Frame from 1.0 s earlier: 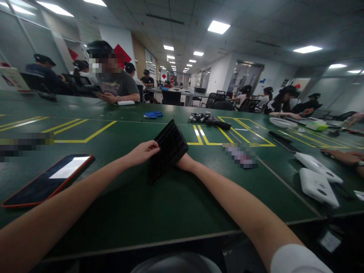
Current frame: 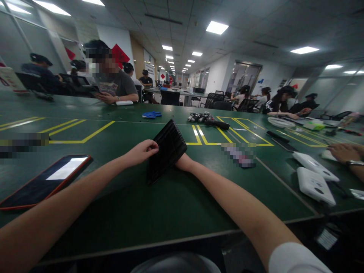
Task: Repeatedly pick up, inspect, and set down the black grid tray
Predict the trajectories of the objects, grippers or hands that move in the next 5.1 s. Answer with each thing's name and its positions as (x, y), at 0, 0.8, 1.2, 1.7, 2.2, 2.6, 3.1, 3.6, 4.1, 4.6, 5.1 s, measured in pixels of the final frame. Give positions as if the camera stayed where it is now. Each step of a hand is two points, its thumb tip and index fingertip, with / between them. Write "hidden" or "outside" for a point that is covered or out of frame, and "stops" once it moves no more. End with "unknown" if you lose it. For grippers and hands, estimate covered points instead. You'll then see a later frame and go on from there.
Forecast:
black grid tray: (167, 150) (166, 150) (166, 148) (130, 144) (125, 145) (125, 145) (125, 145) (127, 145) (130, 145) (166, 145) (169, 148)
left hand: (159, 151)/(158, 149) (155, 146)/(154, 145) (158, 150)/(154, 146) (130, 143)/(119, 146) (162, 159)/(171, 152) (181, 181)/(185, 175) (160, 158)/(158, 161) (128, 136)/(121, 138) (132, 146)/(118, 153) (159, 148)/(157, 145) (164, 152)/(163, 147)
right hand: (168, 157)/(160, 156) (166, 157)/(159, 155) (167, 155)/(161, 150) (192, 146)/(194, 138) (166, 158)/(167, 153) (190, 144)/(191, 136) (192, 146)/(195, 143) (192, 146)/(195, 143) (193, 146)/(196, 142) (170, 151)/(168, 144) unknown

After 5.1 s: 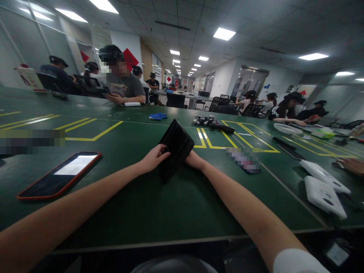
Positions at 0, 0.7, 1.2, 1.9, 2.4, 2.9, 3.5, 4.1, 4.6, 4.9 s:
left hand: (170, 153)/(169, 148) (155, 146)/(154, 144) (166, 149)/(165, 148) (168, 150)/(166, 151) (167, 151)/(167, 151) (167, 152)/(168, 150) (167, 151)/(167, 150) (167, 152)/(168, 149) (166, 152)/(166, 150) (152, 142)/(151, 141)

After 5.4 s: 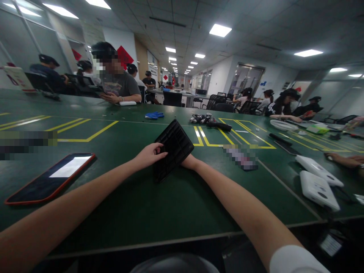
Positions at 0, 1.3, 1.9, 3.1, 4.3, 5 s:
black grid tray: (172, 149) (132, 144) (132, 144) (135, 142) (135, 143) (165, 147)
left hand: (168, 154)/(165, 148) (162, 159)/(169, 154) (159, 165)/(161, 166) (146, 156)/(150, 157) (137, 145)/(127, 146) (164, 152)/(162, 148)
right hand: (169, 157)/(164, 153) (175, 153)/(175, 148) (194, 147)/(196, 144) (194, 147)/(196, 144) (193, 147)/(195, 144) (168, 158)/(165, 151)

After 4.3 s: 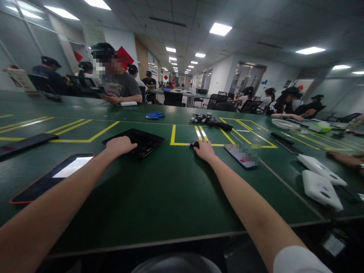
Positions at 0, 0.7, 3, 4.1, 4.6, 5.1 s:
black grid tray: (136, 143) (166, 147) (168, 151) stops
left hand: (139, 145)/(129, 146) (165, 152)/(163, 148) (162, 149)/(161, 154) (164, 148)/(159, 153) (161, 152)/(161, 151) (162, 152)/(160, 153)
right hand: (194, 147)/(196, 143) (169, 157)/(166, 150) (169, 159)/(164, 155) unknown

